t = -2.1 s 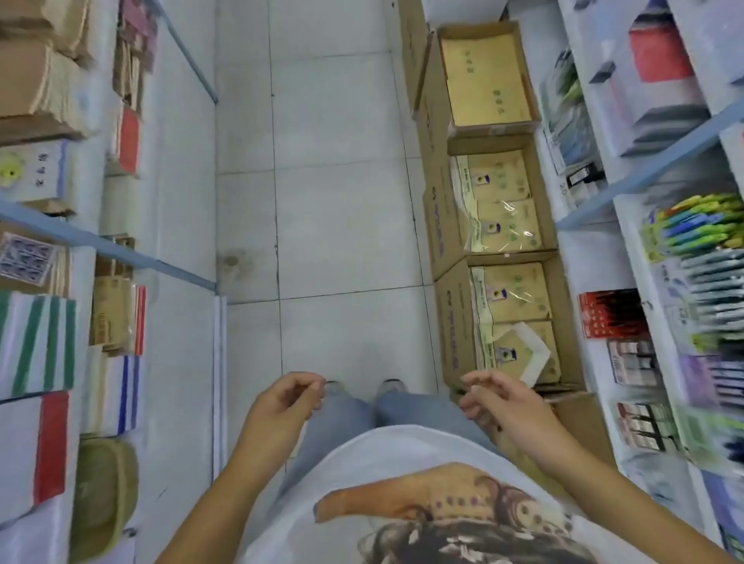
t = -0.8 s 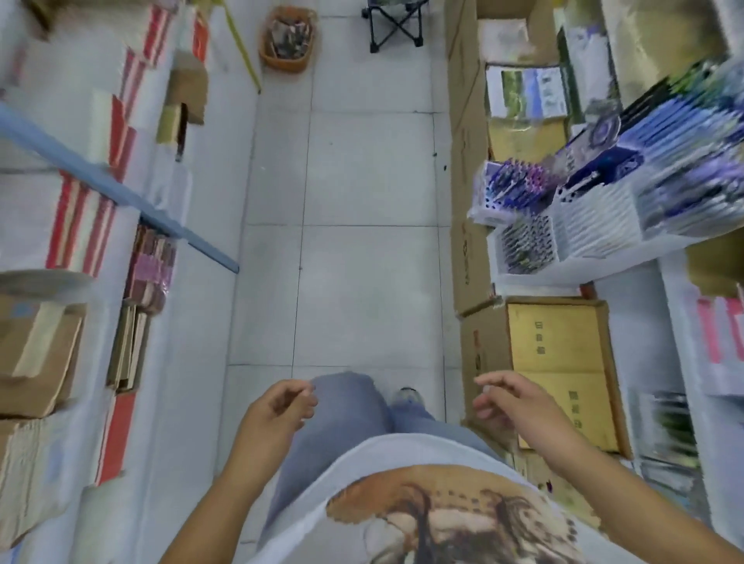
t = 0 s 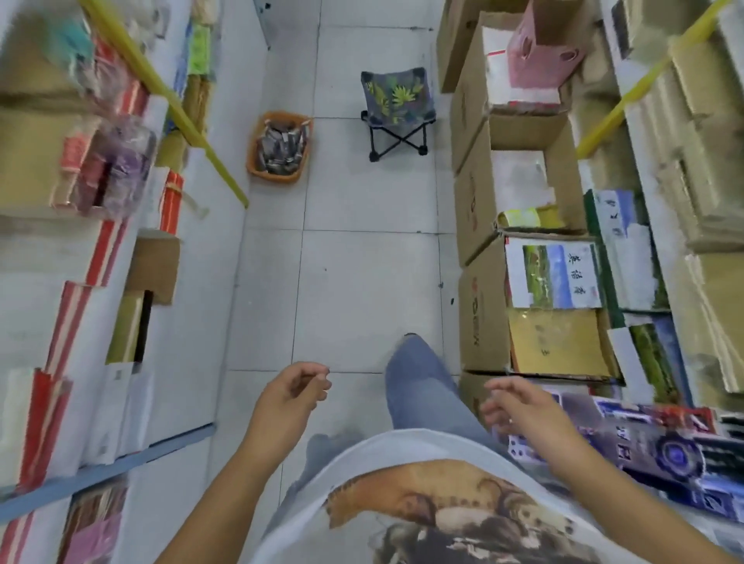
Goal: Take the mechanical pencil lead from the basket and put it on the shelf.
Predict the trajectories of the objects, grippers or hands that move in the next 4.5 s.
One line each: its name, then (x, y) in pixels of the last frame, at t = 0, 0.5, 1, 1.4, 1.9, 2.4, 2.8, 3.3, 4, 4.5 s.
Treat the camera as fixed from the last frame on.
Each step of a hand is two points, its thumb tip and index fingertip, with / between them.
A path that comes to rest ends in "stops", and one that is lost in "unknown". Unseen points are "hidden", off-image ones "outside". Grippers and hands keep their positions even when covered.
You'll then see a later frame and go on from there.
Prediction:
left hand: (319, 377)/(326, 375) (283, 226)/(289, 222) (263, 60)/(267, 54) (261, 17)/(263, 8) (223, 2)/outside (238, 51)/(238, 48) (273, 128)/(270, 132) (273, 142)/(262, 149) (270, 146)/(261, 153) (269, 151)/(270, 154)
right hand: (499, 396)/(485, 393) (430, 156)/(420, 158) (393, 39)/(384, 42) outside outside outside/(240, 4) (268, 97)/(266, 102) (279, 132)/(269, 128) (279, 134)/(270, 129) (275, 124)/(266, 119)

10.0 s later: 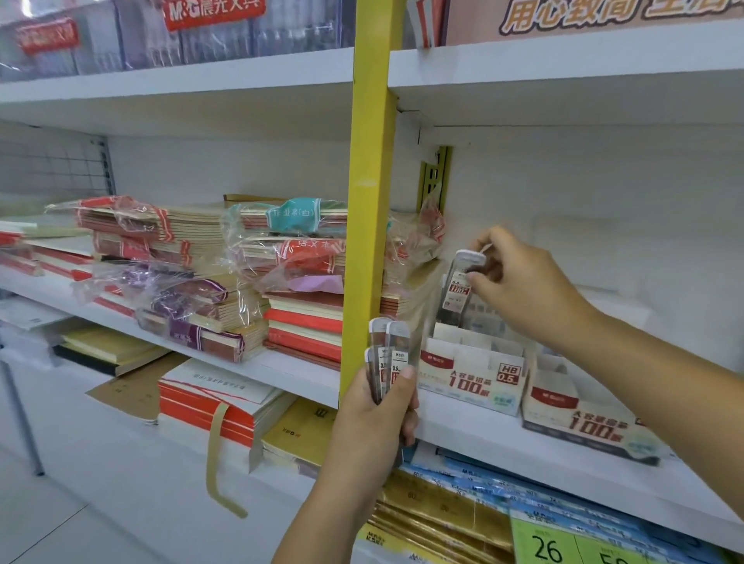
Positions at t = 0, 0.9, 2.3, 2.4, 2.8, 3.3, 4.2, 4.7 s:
clear pencil lead case: (400, 363) (428, 368) hidden hidden (450, 306) stops
clear pencil lead case: (381, 358) (392, 369) (430, 364) (465, 306) (483, 302) (480, 311) (478, 323) hidden
clear pencil lead case: (373, 379) hidden (396, 397) (397, 405) (393, 381) (406, 373) (491, 293) (479, 312)
left hand: (405, 362)/(411, 382) (423, 369)/(435, 355) (429, 366)/(428, 355) (420, 369)/(416, 358) (400, 359)/(417, 348) (415, 370)/(422, 352) (470, 381)/(470, 327) (472, 390)/(470, 339)
right hand: (466, 274)/(465, 257) (429, 318)/(417, 309) (440, 319)/(431, 305) (490, 271)/(483, 255) (490, 284)/(487, 265) (491, 280)/(485, 267) (498, 274)/(493, 259) (483, 288)/(478, 276)

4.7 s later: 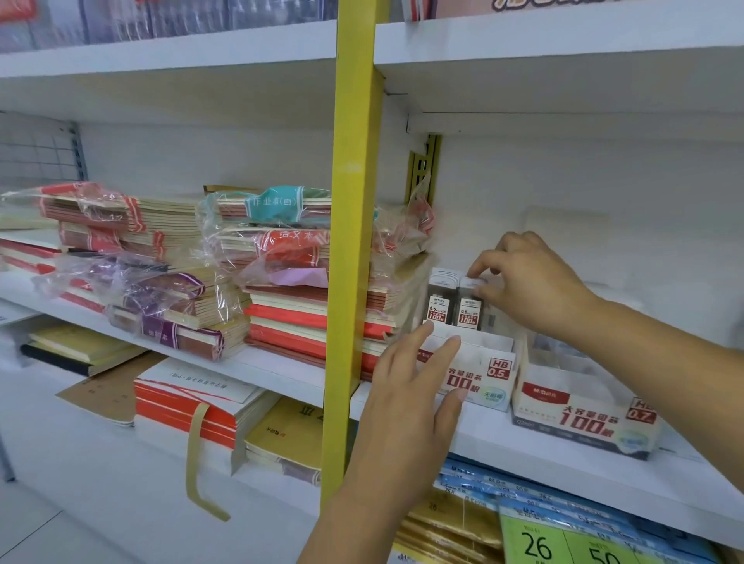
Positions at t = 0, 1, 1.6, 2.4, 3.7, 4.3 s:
clear pencil lead case: hidden hidden hidden hidden (489, 455) (530, 294)
clear pencil lead case: hidden hidden hidden hidden (449, 438) (411, 381)
clear pencil lead case: hidden hidden hidden hidden (420, 428) (382, 371)
clear pencil lead case: hidden hidden hidden hidden (388, 436) (349, 387)
left hand: (461, 386)/(460, 334) outside outside outside (460, 456)/(454, 433) (420, 386)/(425, 372)
right hand: (472, 281)/(467, 269) outside outside outside (500, 392)/(496, 368) (548, 277)/(554, 242)

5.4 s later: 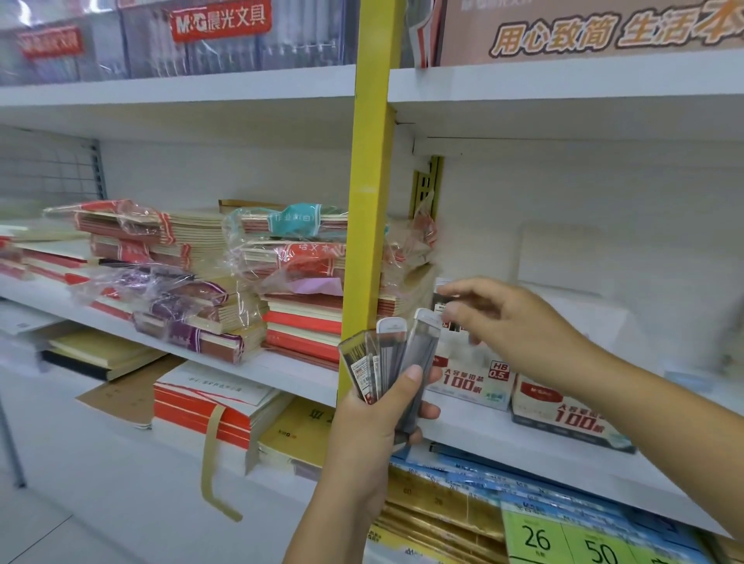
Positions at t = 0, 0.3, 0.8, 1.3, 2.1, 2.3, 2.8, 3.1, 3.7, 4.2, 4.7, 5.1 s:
clear pencil lead case: (416, 364) (438, 364) (459, 368) (506, 303) (512, 298) (512, 298) (512, 298) hidden hidden hidden hidden hidden
clear pencil lead case: (391, 355) (411, 361) (403, 371) (411, 361) (444, 368) (461, 378) (518, 284) (504, 309) (510, 311) (517, 314) (517, 314) hidden
clear pencil lead case: hidden hidden hidden hidden (410, 379) (418, 381) (415, 376) (414, 383) (437, 382) (461, 386) (493, 392) (511, 297)
clear pencil lead case: (359, 369) (375, 375) (372, 374) (385, 369) (389, 375) (396, 375) (386, 372) (385, 372) (402, 377) (373, 376) (406, 371) (419, 368)
left hand: (422, 371)/(423, 359) (426, 372)/(442, 368) (439, 401)/(430, 381) (422, 376)/(445, 386) (470, 401)/(440, 367) (459, 394)/(446, 376) (430, 375)/(436, 374) (427, 374)/(434, 380) (453, 386)/(457, 393) (436, 393)/(427, 380) (441, 374)/(429, 373) (431, 375)/(433, 374)
right hand: (442, 305)/(432, 291) (456, 318)/(444, 308) (470, 329)/(468, 316) (507, 276)/(499, 264) (450, 332)/(433, 309) (464, 338)/(449, 313) (531, 253)/(533, 239) (504, 288)/(501, 276) (481, 310)/(463, 301) (503, 373)/(497, 364) (484, 377)/(462, 305) (515, 281)/(506, 250)

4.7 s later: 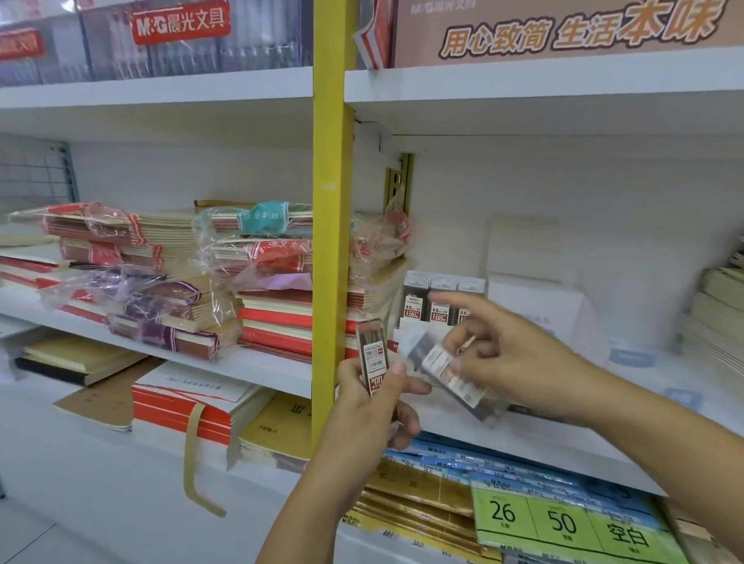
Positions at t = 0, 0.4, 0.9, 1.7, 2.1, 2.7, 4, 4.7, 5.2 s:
clear pencil lead case: (451, 374) (472, 286) (467, 306) (466, 303) hidden hidden hidden hidden hidden
clear pencil lead case: (373, 359) (386, 356) (388, 354) (421, 373) (458, 309) (466, 295) hidden hidden hidden
left hand: (404, 360)/(396, 361) (397, 362)/(400, 361) (394, 367)/(397, 368) (387, 363)/(381, 350) (408, 359)/(401, 322) (432, 382)/(401, 322) outside outside outside
right hand: (445, 361)/(421, 294) (476, 270)/(466, 242) (468, 277)/(463, 272) (439, 378)/(425, 357) (452, 302)/(455, 253) (463, 287)/(465, 262) outside outside outside

